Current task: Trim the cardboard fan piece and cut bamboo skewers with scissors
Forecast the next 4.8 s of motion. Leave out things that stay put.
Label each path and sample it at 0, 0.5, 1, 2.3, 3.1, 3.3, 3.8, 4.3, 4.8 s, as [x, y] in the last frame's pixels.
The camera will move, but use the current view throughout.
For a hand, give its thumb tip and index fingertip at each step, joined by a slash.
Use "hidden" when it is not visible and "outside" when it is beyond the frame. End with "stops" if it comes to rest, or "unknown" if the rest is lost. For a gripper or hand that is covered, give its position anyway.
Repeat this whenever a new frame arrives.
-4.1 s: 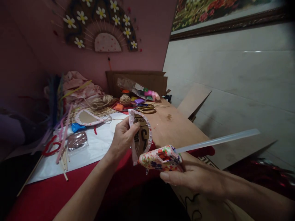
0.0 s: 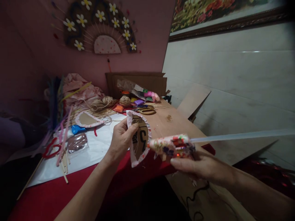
fabric-edged cardboard semicircle with black print: [139, 138] [137, 134] [135, 131] [139, 127] stops
floral-patterned hot glue gun: [174, 147] [170, 119] [173, 121] stops
left hand: [139, 124]/[140, 123] [135, 120]/[135, 121] [132, 119]/[133, 118] [124, 113]/[128, 120] [126, 115]/[128, 122] [127, 116]/[128, 121] [122, 114]/[128, 118] [128, 118]/[130, 116] [126, 117]/[130, 115]
right hand: [171, 158]/[168, 161] [171, 122]/[171, 117] [145, 102]/[145, 107] [135, 117]/[137, 120] [135, 118]/[137, 122] [135, 118]/[137, 122] [135, 117]/[137, 121] stops

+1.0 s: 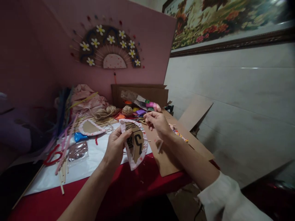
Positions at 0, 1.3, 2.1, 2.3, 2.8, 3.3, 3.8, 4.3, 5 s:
fabric-edged cardboard semicircle with black print: [136, 142] [140, 138] [140, 140] [140, 140] [140, 139] [140, 139] [140, 140] [139, 138] [135, 130]
left hand: [133, 131]/[134, 129] [126, 124]/[129, 131] [128, 126]/[129, 132] [129, 127]/[129, 132] [124, 125]/[129, 129] [129, 129]/[131, 127] [128, 128]/[131, 126] [133, 131]/[134, 132] [129, 129]/[133, 132]
right hand: [146, 114]/[146, 118] [136, 128]/[138, 131] [136, 129]/[138, 132] [136, 129]/[138, 133] [136, 128]/[138, 132] [136, 127]/[138, 131] [137, 127]/[138, 131] [138, 126]/[138, 128] [136, 128]/[134, 126]

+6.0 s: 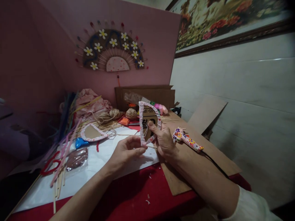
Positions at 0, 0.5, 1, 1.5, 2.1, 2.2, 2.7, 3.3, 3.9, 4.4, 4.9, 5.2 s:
fabric-edged cardboard semicircle with black print: [149, 123] [148, 122] [147, 122] [147, 124] [145, 126] [143, 127] [146, 126] [146, 125] [147, 125] [149, 122] stops
left hand: [146, 149]/[144, 143] [146, 146]/[143, 148] [147, 147]/[141, 151] [143, 141]/[143, 149] [148, 144]/[144, 145] [150, 146]/[144, 142] [138, 136]/[144, 145] [143, 142]/[143, 147] [143, 143]/[144, 147] [143, 143]/[146, 142] stops
right hand: [149, 122]/[148, 124] [149, 124]/[147, 123] [148, 124]/[145, 122] [147, 124]/[145, 121] [145, 127]/[142, 125] [144, 128]/[142, 125] [147, 125]/[145, 124] [147, 125]/[144, 123] [148, 124]/[145, 123] [150, 122]/[148, 120] [150, 123]/[148, 124] [150, 123]/[148, 123]

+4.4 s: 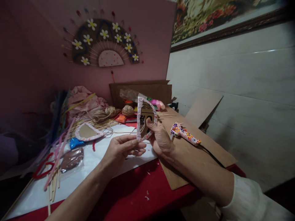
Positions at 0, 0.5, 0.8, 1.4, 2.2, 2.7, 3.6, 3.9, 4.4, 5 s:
fabric-edged cardboard semicircle with black print: [146, 118] [146, 119] [145, 119] [146, 119] [144, 120] [141, 124] [134, 134] [132, 137] [131, 142] [130, 142]
left hand: [140, 140]/[143, 139] [139, 140]/[142, 140] [140, 140]/[142, 140] [139, 140]/[142, 140] [139, 137]/[139, 143] [135, 135]/[137, 138] [126, 129]/[129, 136] [113, 121]/[121, 126] [118, 125]/[120, 129] [117, 125]/[118, 132]
right hand: [147, 118]/[144, 117] [147, 119]/[144, 120] [147, 119]/[145, 119] [145, 120]/[145, 118] [144, 121]/[144, 121] [141, 124]/[139, 122] [134, 132]/[130, 131] [132, 135]/[130, 134] [131, 139]/[127, 136] [131, 140]/[128, 137]

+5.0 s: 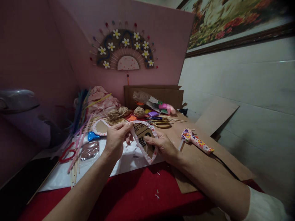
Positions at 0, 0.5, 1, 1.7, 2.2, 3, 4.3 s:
fabric-edged cardboard semicircle with black print: [145, 140] [145, 141] [144, 145] [144, 145] [145, 149] stops
left hand: [135, 123]/[134, 129] [136, 124]/[134, 131] [138, 125]/[135, 132] [141, 128]/[138, 131] [143, 130]/[138, 136] [142, 133]/[141, 136] [142, 133]/[142, 135]
right hand: [146, 138]/[142, 135] [145, 139]/[141, 136] [144, 142]/[141, 141] [144, 142]/[141, 142] [143, 148]/[140, 145] stops

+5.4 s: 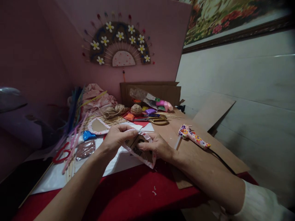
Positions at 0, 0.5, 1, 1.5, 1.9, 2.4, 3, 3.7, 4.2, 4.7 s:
fabric-edged cardboard semicircle with black print: [141, 146] [141, 147] [143, 140] [143, 136] [143, 137] [146, 136] [147, 126] [146, 118] [149, 118] [142, 125]
left hand: [139, 131]/[137, 135] [141, 134]/[136, 138] [133, 125]/[136, 129] [129, 123]/[135, 120] [130, 124]/[134, 122] [131, 125]/[132, 115] [151, 138]/[149, 142] [148, 135]/[146, 136] [143, 131]/[141, 135] [133, 124]/[134, 127]
right hand: [139, 146]/[137, 143] [139, 148]/[137, 145] [142, 138]/[138, 135] [144, 133]/[140, 129] [144, 134]/[139, 130] [160, 142]/[153, 132] [152, 121]/[149, 118] [150, 123]/[151, 126] stops

